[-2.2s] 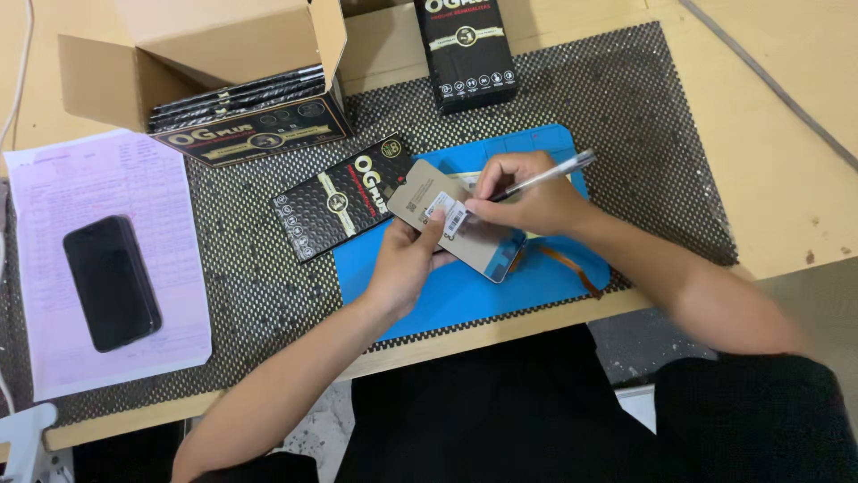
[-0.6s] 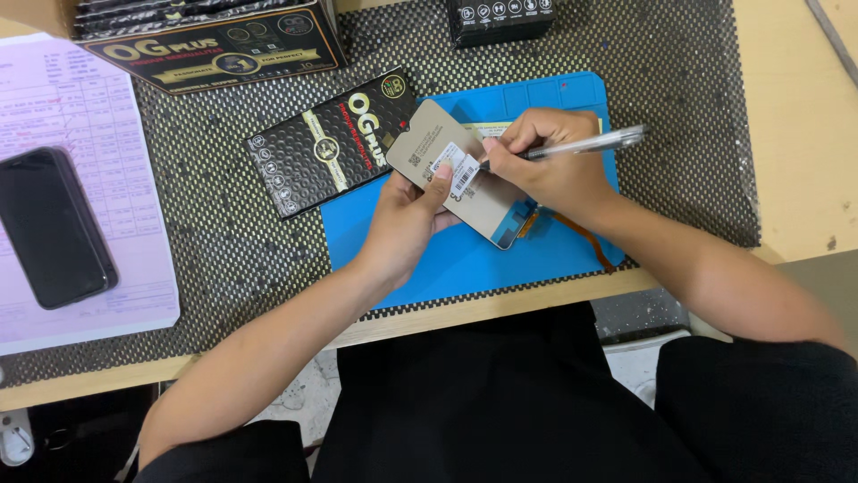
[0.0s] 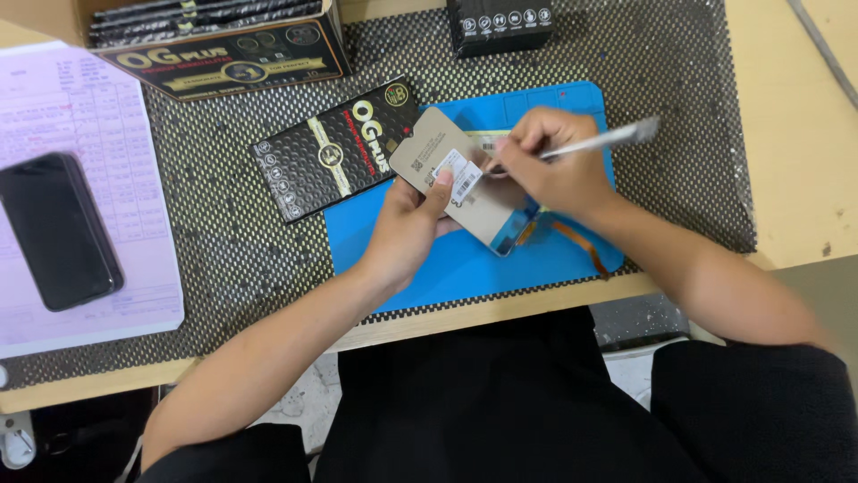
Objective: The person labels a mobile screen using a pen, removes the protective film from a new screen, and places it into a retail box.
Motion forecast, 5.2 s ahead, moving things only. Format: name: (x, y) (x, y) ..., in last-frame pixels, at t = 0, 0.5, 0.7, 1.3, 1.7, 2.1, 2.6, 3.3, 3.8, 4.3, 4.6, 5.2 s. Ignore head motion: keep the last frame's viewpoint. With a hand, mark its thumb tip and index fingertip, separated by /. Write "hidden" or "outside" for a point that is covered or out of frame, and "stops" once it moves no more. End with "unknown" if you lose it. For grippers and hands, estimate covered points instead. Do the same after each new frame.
phone screen with orange flex cable: (464, 181) (468, 206) (475, 207) (561, 53) (563, 43) (467, 92) hidden hidden hidden hidden hidden hidden
clear and black pen: (576, 148) (556, 114) (646, 183) stops
black OG Plus bubble pouch: (335, 149) (335, 149) (335, 149) (398, 129) (412, 145) (402, 139) (401, 119) outside outside stops
black OG Plus bubble pouch: (499, 17) (499, 17) (499, 17) (499, 17) (499, 17) (499, 17) (499, 17) outside outside (471, 162) (456, 162) (409, 139)
left hand: (449, 168)/(454, 161) (454, 171)/(461, 154) (465, 182)/(473, 149) (438, 172)/(381, 70) (469, 186)/(407, 79) (459, 171)/(413, 77) (366, 122)/(375, 87) outside (359, 87)/outside (445, 182)/(451, 95) (441, 154)/(487, 116) (438, 213)/(431, 105)
right hand: (497, 143)/(521, 163) (515, 135)/(519, 82) (499, 169)/(476, 106) (627, 32)/outside (623, 55)/outside (479, 156)/(481, 80) (506, 133)/(499, 83) (555, 19)/outside (537, 98)/(551, 31) (530, 196)/(525, 139) (501, 169)/(497, 157) (692, 16)/(653, 46)

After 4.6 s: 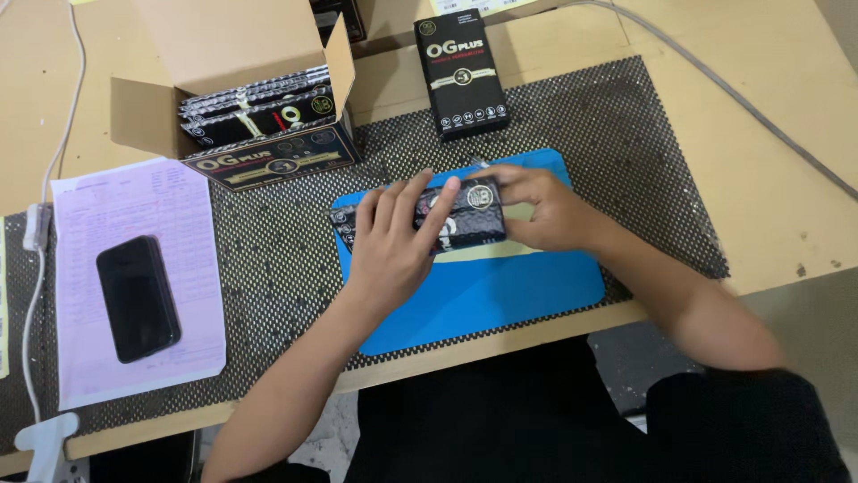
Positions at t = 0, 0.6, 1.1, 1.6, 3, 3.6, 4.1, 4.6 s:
phone screen with orange flex cable: hidden (553, 151) (451, 169) (467, 154) (473, 145) (504, 118) (479, 129) (436, 171)
black OG Plus bubble pouch: (436, 217) (405, 205) (372, 223) stops
left hand: (430, 214)/(457, 182) (434, 263)/(419, 179) (422, 223)/(436, 200) (472, 263)/(458, 221) (475, 255)/(482, 244) (479, 269)/(471, 241) (474, 288)/(480, 279) (473, 274)/(470, 266)
right hand: (477, 222)/(475, 213) (604, 99)/(584, 122) (502, 190)/(466, 204) (503, 221)/(501, 191) (499, 208)/(483, 178) (532, 145)/(518, 123) (504, 170)/(492, 152) (474, 224)/(461, 211)

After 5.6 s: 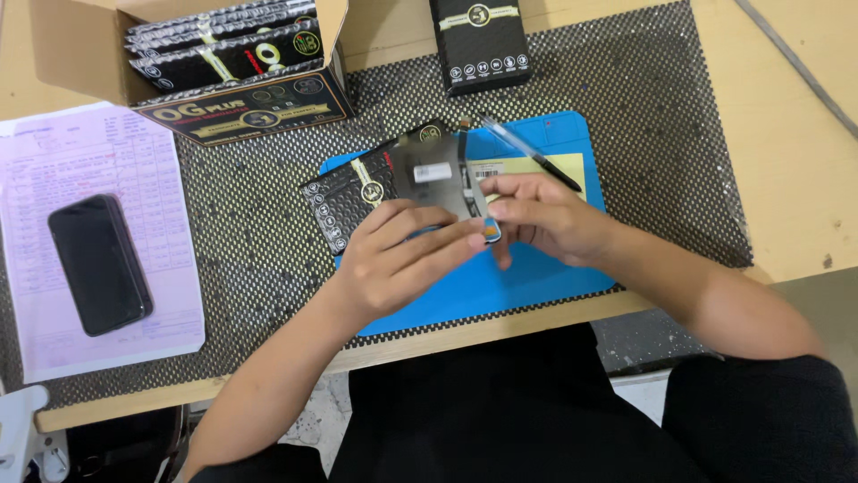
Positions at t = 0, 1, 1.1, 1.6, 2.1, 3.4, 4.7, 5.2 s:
phone screen with orange flex cable: (440, 181) (431, 137) (428, 134) (487, 133) (437, 103) (406, 73) (495, 203) (492, 182)
left hand: (471, 247)/(483, 242) (358, 178)/(357, 170) (361, 175)/(360, 168) (475, 217)/(458, 181) (433, 197)/(409, 159) (402, 206)/(344, 135) (412, 179)/(436, 193) (417, 181)/(437, 209)
right hand: (495, 210)/(458, 203) (513, 148)/(525, 90) (519, 133)/(510, 102) (570, 81)/(579, 74) (493, 226)/(489, 232) (518, 223)/(511, 233) (581, 129)/(581, 129) (583, 142)/(588, 146)

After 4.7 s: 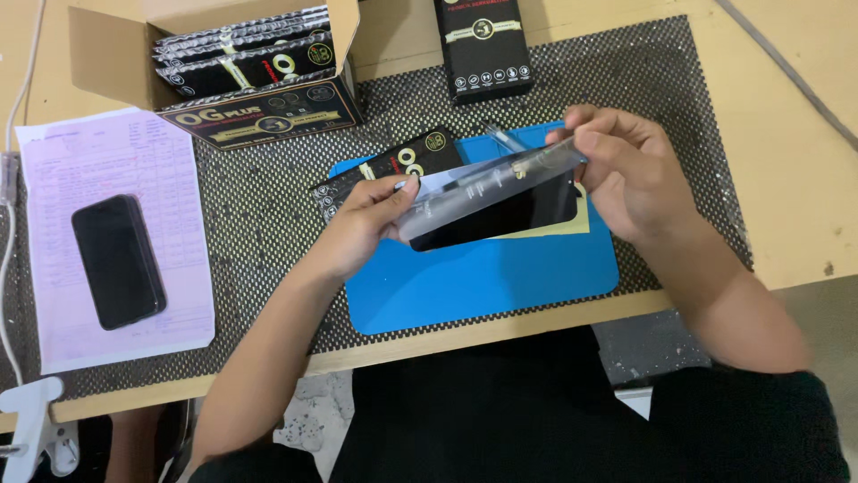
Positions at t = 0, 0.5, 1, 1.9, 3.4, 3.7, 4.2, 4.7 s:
phone screen with orange flex cable: (496, 207) (493, 185) (464, 105) (475, 125) (543, 202) (528, 196) (490, 149) (493, 142)
left hand: (417, 183)/(440, 197) (421, 184)/(440, 211) (427, 207)/(407, 143) (438, 201)/(425, 149) (460, 229)/(494, 201) (482, 245)/(502, 231) (493, 266)/(492, 201) (476, 249)/(504, 257)
right hand: (579, 135)/(579, 136) (580, 147)/(584, 151) (606, 136)/(610, 130) (623, 102)/(608, 102) (586, 190)/(595, 165) (534, 164)/(557, 157) (504, 201)/(486, 185) (505, 179)/(486, 174)

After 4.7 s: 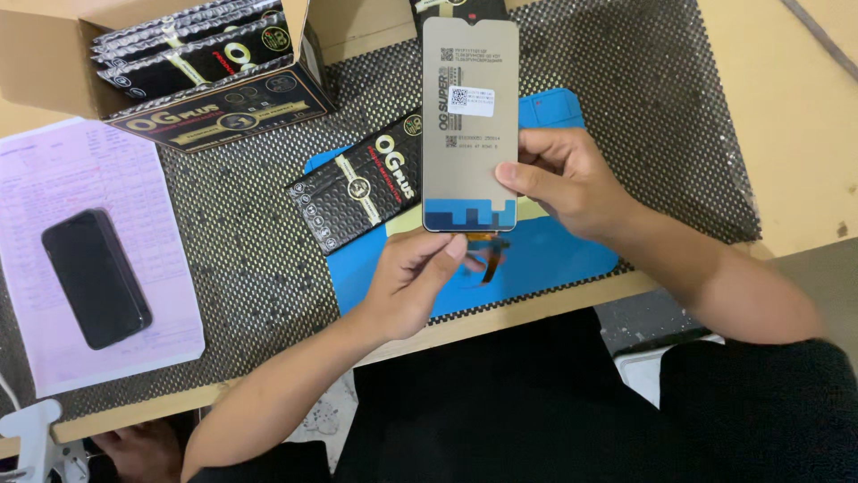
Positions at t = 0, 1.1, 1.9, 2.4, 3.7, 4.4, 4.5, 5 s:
phone screen with orange flex cable: (469, 125) (514, 65) (436, 155) (434, 170) (475, 153) (485, 208) (488, 225) (465, 175)
left hand: (459, 244)/(490, 249) (486, 270)/(479, 229) (480, 300)/(474, 280) (456, 238)/(498, 278) (476, 246)/(491, 249) (494, 290)/(488, 287) (498, 292)/(490, 293) (518, 297)/(472, 219)
right hand: (484, 167)/(464, 161) (538, 96)/(516, 85) (458, 191)/(448, 189) (475, 186)/(466, 204) (483, 255)/(458, 199) (478, 255)/(501, 225) (473, 251)/(494, 229) (485, 276)/(477, 152)

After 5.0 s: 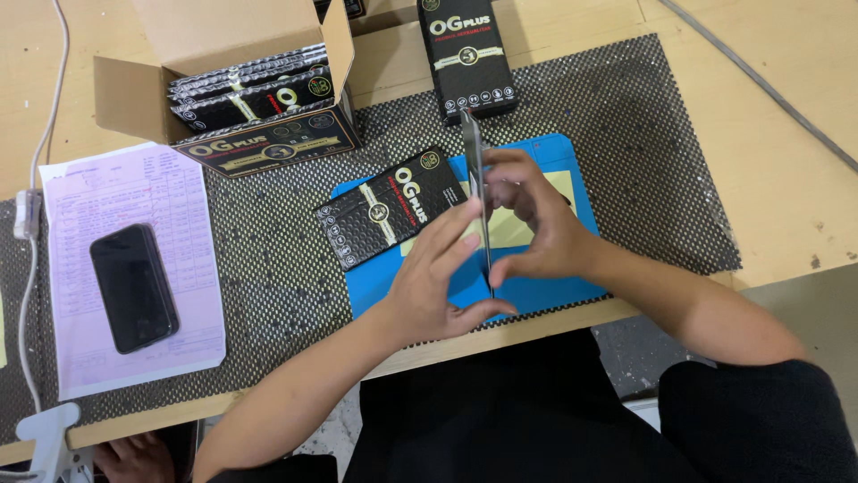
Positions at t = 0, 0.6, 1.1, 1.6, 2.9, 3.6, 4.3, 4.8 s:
phone screen with orange flex cable: (477, 199) (456, 194) (443, 207) (448, 209) (481, 165) (382, 162) (401, 172) (403, 175)
clear and black pen: (523, 176) (523, 176) (523, 176) (523, 176) hidden (495, 162) (487, 158) (488, 156)
left hand: (522, 307)/(484, 231) (457, 247)/(428, 168) (429, 218)/(429, 180) (457, 237)/(437, 184) (441, 226)/(450, 186) (396, 187)/(390, 173) (410, 197)/(404, 185) (409, 198)/(403, 185)
right hand: (494, 287)/(487, 181) (463, 279)/(459, 228) (495, 249)/(452, 216) (489, 258)/(456, 218) (501, 221)/(522, 164) (490, 192)/(490, 184) (488, 191)/(483, 180) (501, 204)/(475, 188)

